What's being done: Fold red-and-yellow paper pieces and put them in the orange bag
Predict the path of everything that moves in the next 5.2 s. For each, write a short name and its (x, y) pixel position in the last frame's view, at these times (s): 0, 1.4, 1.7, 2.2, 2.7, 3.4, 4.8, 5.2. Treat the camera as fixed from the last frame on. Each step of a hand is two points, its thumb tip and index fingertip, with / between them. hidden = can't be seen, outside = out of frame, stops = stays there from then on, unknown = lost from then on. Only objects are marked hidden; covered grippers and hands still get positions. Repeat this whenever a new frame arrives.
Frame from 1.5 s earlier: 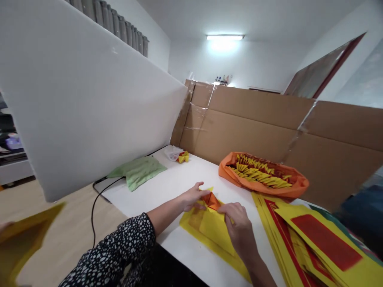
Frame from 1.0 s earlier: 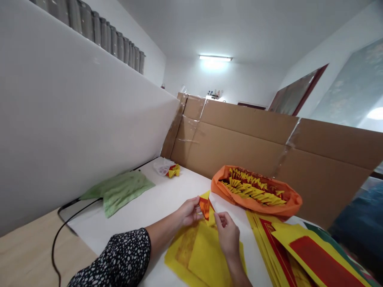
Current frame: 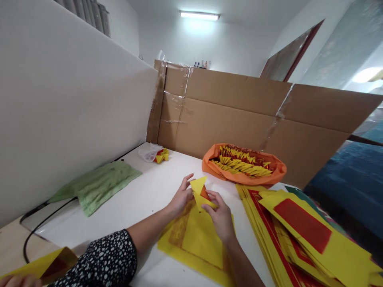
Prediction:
small folded yellow-and-red paper piece: (201, 192) (211, 172) hidden hidden hidden hidden hidden hidden
yellow paper with red printed panel: (202, 237) (202, 237) (202, 237) (205, 232) (207, 232) (207, 232) (208, 221) (209, 222)
left hand: (197, 191)/(197, 175) (195, 188)/(192, 178) (191, 201)/(199, 198) (199, 233)/(206, 211) (195, 268)/(213, 237) outside/(215, 243) (205, 228)/(210, 212) (196, 223)/(203, 212)
right hand: (203, 203)/(205, 193) (215, 175)/(213, 171) (212, 156)/(215, 154) (214, 155)/(216, 152) outside/(218, 254) (231, 257)/(227, 259) (221, 207)/(225, 215) (221, 207)/(224, 214)

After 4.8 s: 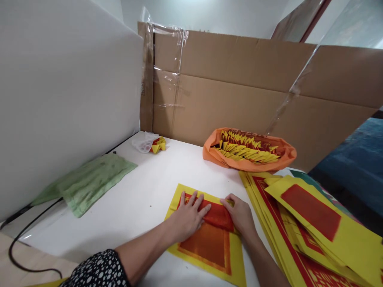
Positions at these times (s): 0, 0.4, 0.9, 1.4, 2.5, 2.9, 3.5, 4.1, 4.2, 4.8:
yellow paper with red printed panel: (208, 212) (209, 212) (209, 217) (210, 215) (204, 216) (209, 216) (208, 222) (207, 216) stops
left hand: (206, 222)/(211, 205) (197, 217)/(204, 204) (202, 225)/(206, 208) (202, 222)/(206, 206) (185, 223)/(192, 205) (184, 228)/(190, 225) (175, 232)/(181, 233) (171, 215)/(179, 204) (173, 215)/(179, 203) (178, 215)/(183, 213)
right hand: (222, 199)/(226, 206) (222, 199)/(226, 206) (222, 201)/(224, 208) (222, 201)/(225, 207) (219, 241)/(221, 221) (207, 230)/(200, 214) (194, 242)/(188, 236) (202, 216)/(198, 208) (201, 215)/(198, 207) (200, 213)/(198, 209)

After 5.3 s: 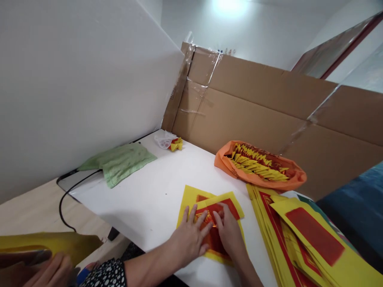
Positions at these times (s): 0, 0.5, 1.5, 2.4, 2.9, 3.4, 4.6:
yellow paper with red printed panel: (217, 210) (217, 212) (205, 206) (209, 207) (209, 206) (210, 208) (213, 209)
left hand: (212, 245)/(213, 222) (213, 241)/(212, 217) (181, 207)/(196, 199) (178, 199)/(187, 192) (179, 196)/(187, 189) (182, 197)/(186, 198) (196, 208)/(203, 191)
right hand: (218, 211)/(216, 205) (225, 243)/(215, 225) (221, 213)/(214, 206) (198, 207)/(198, 207) (200, 207)/(195, 202) (199, 207)/(193, 204) (220, 207)/(223, 210)

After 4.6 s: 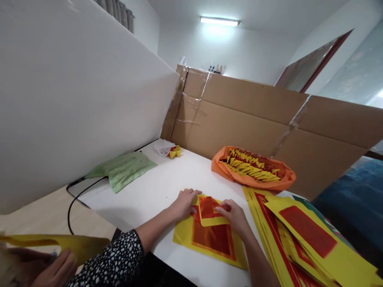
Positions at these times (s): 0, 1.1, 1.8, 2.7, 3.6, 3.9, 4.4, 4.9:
yellow paper with red printed panel: (211, 210) (200, 222) (200, 218) (201, 218) (198, 217) (199, 218) (198, 217) (194, 216)
left hand: (195, 210)/(202, 194) (185, 238)/(198, 223) (193, 211)/(197, 213) (193, 211)/(197, 212) (203, 239)/(203, 224) (203, 236)/(203, 225) (198, 238)/(200, 220) (192, 233)/(189, 225)
right hand: (217, 207)/(220, 210) (218, 242)/(203, 233) (207, 223)/(203, 212) (207, 223)/(202, 210) (206, 204)/(198, 209) (211, 214)/(204, 211) (207, 228)/(200, 215) (200, 251)/(198, 218)

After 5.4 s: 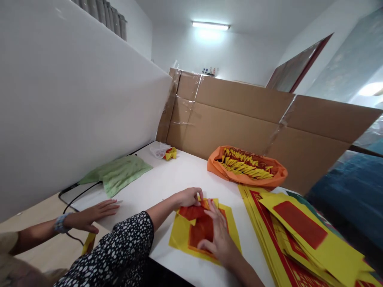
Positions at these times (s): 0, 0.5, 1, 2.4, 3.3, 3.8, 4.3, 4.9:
yellow paper with red printed panel: (196, 210) (194, 205) (193, 201) (194, 202) (192, 198) (195, 192) (196, 186) (193, 188)
left hand: (182, 200)/(179, 201) (190, 212)/(192, 208) unknown
right hand: (198, 239)/(201, 210) (198, 224)/(190, 223) (196, 210)/(196, 214) (182, 234)/(186, 213) (192, 211)/(192, 207) (193, 203)/(192, 204) (197, 198)/(194, 187) (197, 201)/(200, 186)

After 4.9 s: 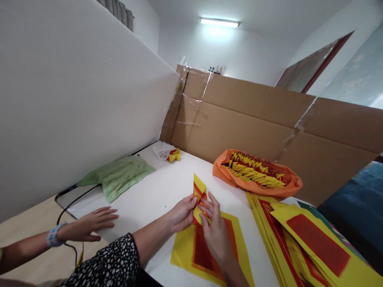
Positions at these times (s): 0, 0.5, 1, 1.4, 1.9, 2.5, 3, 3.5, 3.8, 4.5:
yellow paper with red printed panel: (200, 196) (199, 197) (195, 228) (195, 223) (196, 220) (198, 223) (196, 221) (208, 199) (206, 195) (211, 195)
right hand: (204, 212)/(208, 194) (212, 211)/(208, 206) (208, 247)/(193, 237) (202, 234)/(197, 234) (201, 230)/(195, 222) (186, 255)/(187, 232) (186, 257)/(188, 234) (211, 212)/(211, 200) (207, 203)/(210, 204) (210, 202)/(212, 203)

